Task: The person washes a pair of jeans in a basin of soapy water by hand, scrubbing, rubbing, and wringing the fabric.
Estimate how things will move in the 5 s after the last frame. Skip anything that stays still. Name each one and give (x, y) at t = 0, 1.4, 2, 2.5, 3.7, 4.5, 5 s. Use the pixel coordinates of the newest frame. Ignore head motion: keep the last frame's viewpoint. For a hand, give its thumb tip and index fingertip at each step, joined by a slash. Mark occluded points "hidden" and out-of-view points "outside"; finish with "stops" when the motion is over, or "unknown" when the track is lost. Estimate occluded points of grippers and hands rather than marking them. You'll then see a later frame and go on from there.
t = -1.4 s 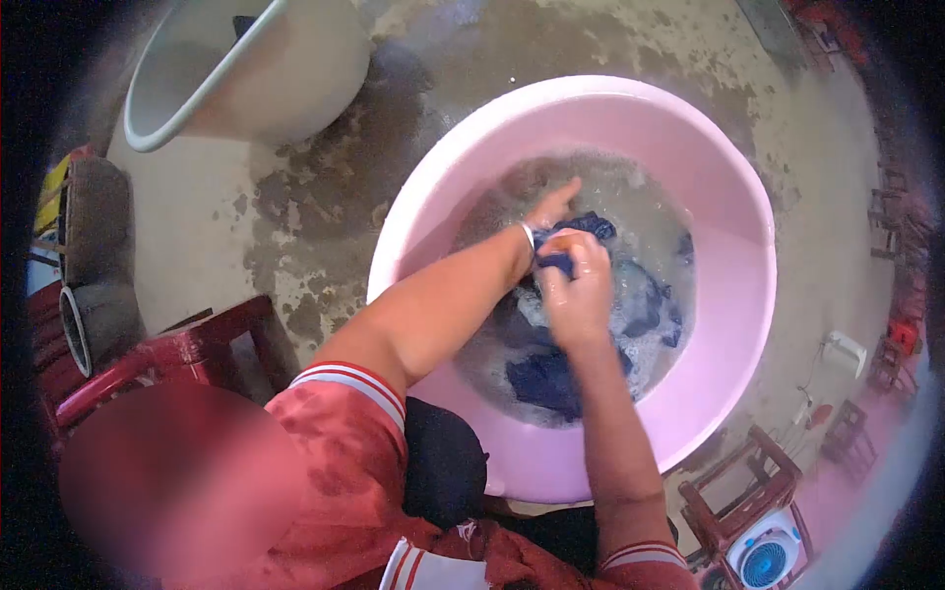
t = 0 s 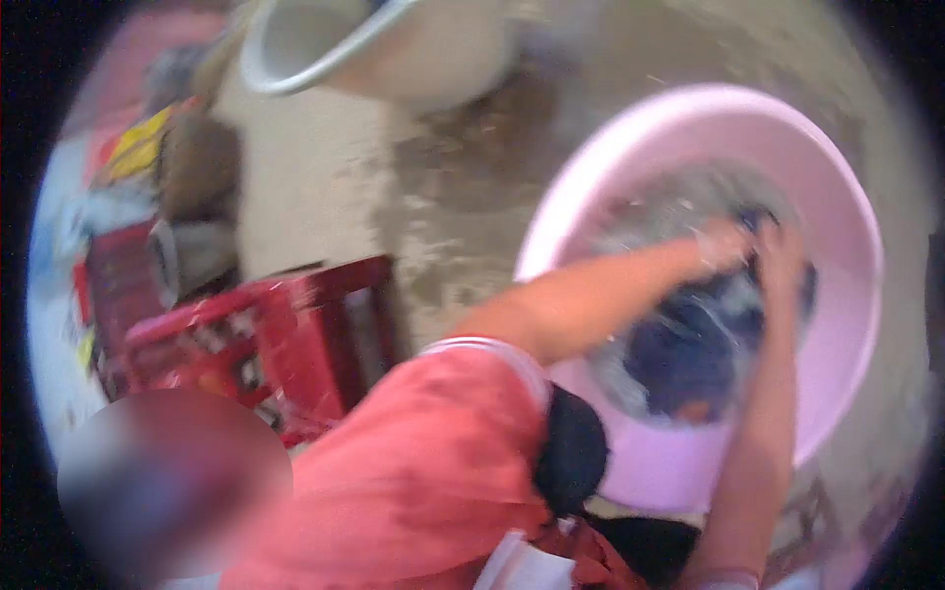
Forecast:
dark blue jeans: (701, 324) (645, 311) (691, 325) (701, 330) (701, 330) (704, 331) (699, 368)
red plastic stool: (281, 347) (324, 363) (294, 350) (307, 263) (268, 310) (268, 310) hidden
large pink basin: (700, 295) (700, 295) (700, 295) (700, 295) (717, 318) (728, 341) (711, 315)
left hand: (742, 244)/(744, 240) (375, 304)/(375, 275) (406, 280)/(407, 274) (410, 274)/(406, 268) (253, 319)/(262, 333) (591, 406)/(598, 386) (669, 334)/(693, 318)
right hand: (761, 223)/(770, 221) (702, 298)/(707, 294) (744, 312)/(757, 292) (672, 460)/(671, 457) (562, 413)/(567, 411) (715, 416)/(735, 426) (691, 469)/(700, 462)

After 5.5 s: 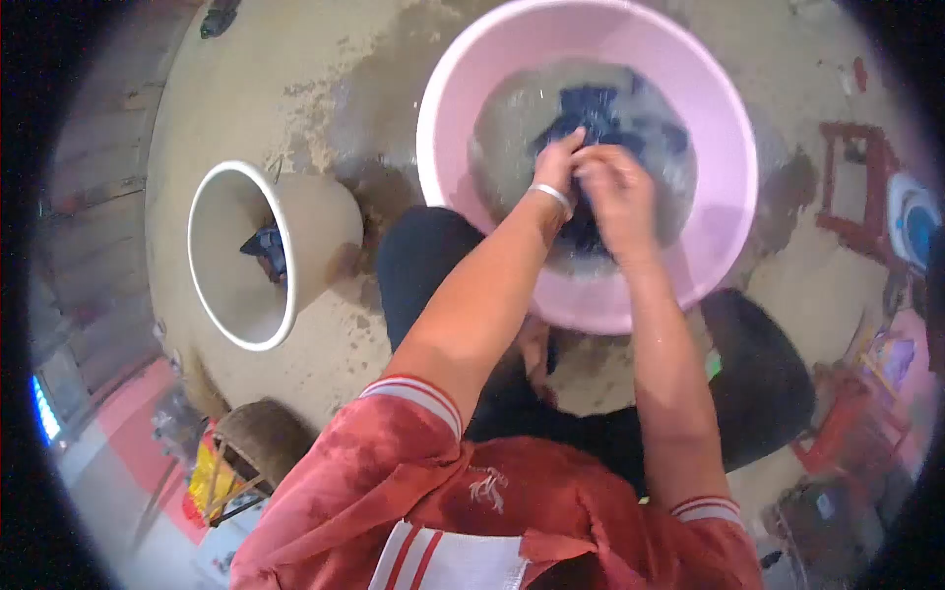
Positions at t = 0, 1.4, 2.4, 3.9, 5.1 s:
dark blue jeans: (594, 162) (607, 176) (594, 195) (591, 184) (597, 160)
left hand: (579, 134)/(595, 147) (604, 164)/(589, 154) (572, 209)/(576, 197) (597, 247)/(580, 231) (739, 177)/(709, 138)
right hand: (598, 171)/(597, 154) (653, 158)/(659, 154) (606, 266)/(626, 245) (640, 202)/(647, 198) (647, 208)/(681, 178)

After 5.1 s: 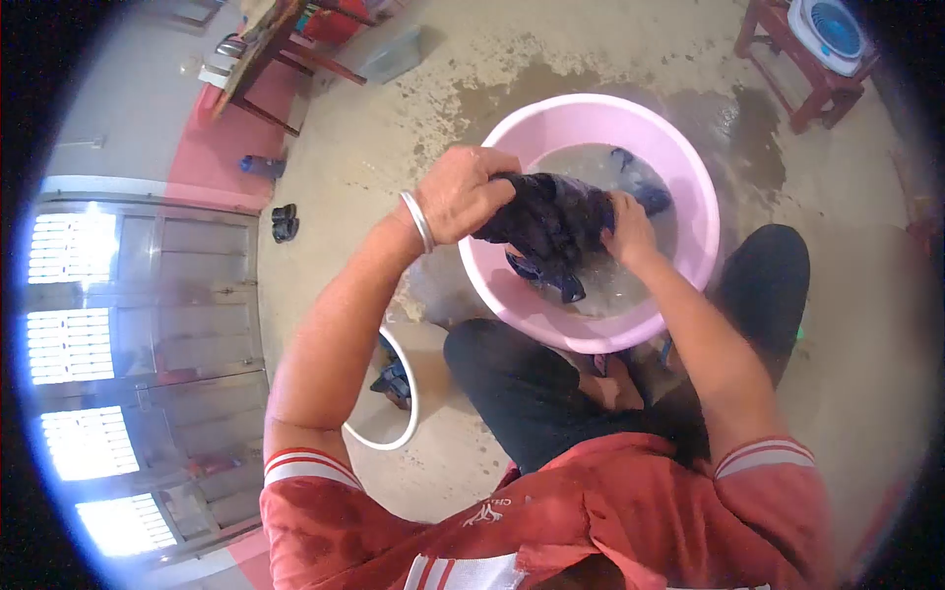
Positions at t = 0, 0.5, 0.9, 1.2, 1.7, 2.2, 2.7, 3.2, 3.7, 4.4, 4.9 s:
dark blue jeans: (549, 221) (525, 190) (555, 206) (576, 220) (578, 212) (583, 214) (592, 215) (570, 210) (576, 222) (583, 215) (579, 202)
left hand: (502, 190)/(504, 184) (376, 173)/(400, 155) (435, 188)/(433, 177) (548, 268)/(543, 270) (560, 244)/(546, 235) (570, 218)/(565, 220) (567, 208)/(559, 203) (529, 204)/(536, 200) (549, 210)/(562, 200) (541, 208)/(555, 198) (549, 209)/(553, 194)
right hand: (606, 229)/(612, 195) (649, 130)/(644, 142) (653, 146)/(658, 146) (653, 179)/(655, 176) (638, 194)/(641, 191) (631, 180)/(633, 177) (640, 156)/(637, 154) (580, 178)/(572, 177) (549, 205)/(561, 201) (542, 194)/(555, 203) (541, 209)/(550, 216)

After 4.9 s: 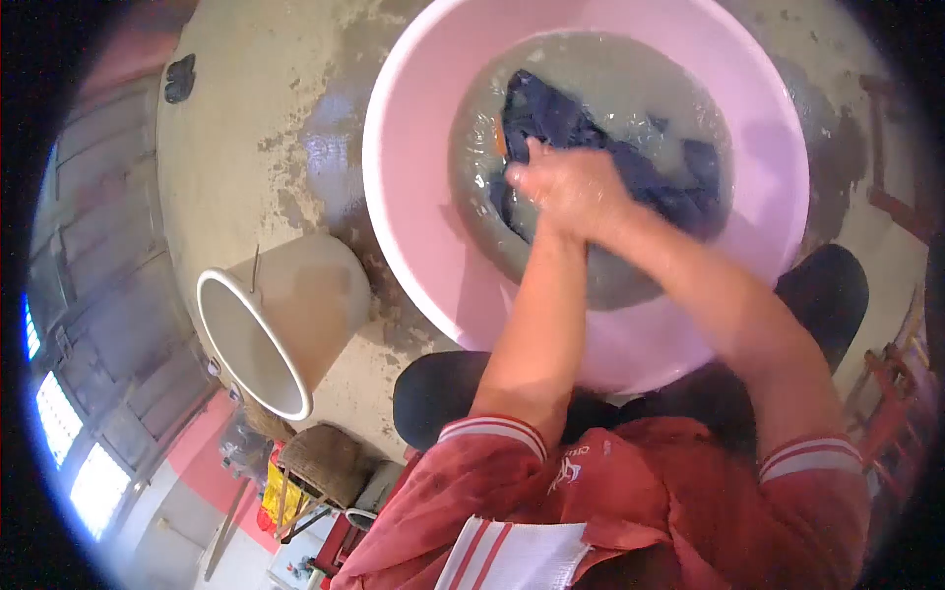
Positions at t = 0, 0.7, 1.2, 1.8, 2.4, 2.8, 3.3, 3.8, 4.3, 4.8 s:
dark blue jeans: (605, 159) (603, 135) (624, 178) (609, 157) (657, 172) (628, 175) (643, 193) (614, 187) (619, 187) (601, 169)
left hand: (544, 137)/(562, 121) (540, 76)/(538, 66) (545, 131)/(544, 126) (536, 93)/(568, 100) (557, 104)/(580, 104) (590, 136)/(581, 137) (531, 132)/(556, 130) (532, 117)/(560, 119) (558, 132)/(564, 151) (508, 124)/(527, 120)
right hand: (533, 155)/(545, 164) (634, 45)/(631, 53) (529, 170)/(535, 164) (592, 78)/(600, 75) (550, 121)/(560, 132) (637, 147)/(639, 126) (531, 143)/(542, 149) (615, 106)/(619, 107) (601, 108)/(602, 111) (623, 123)/(609, 99)

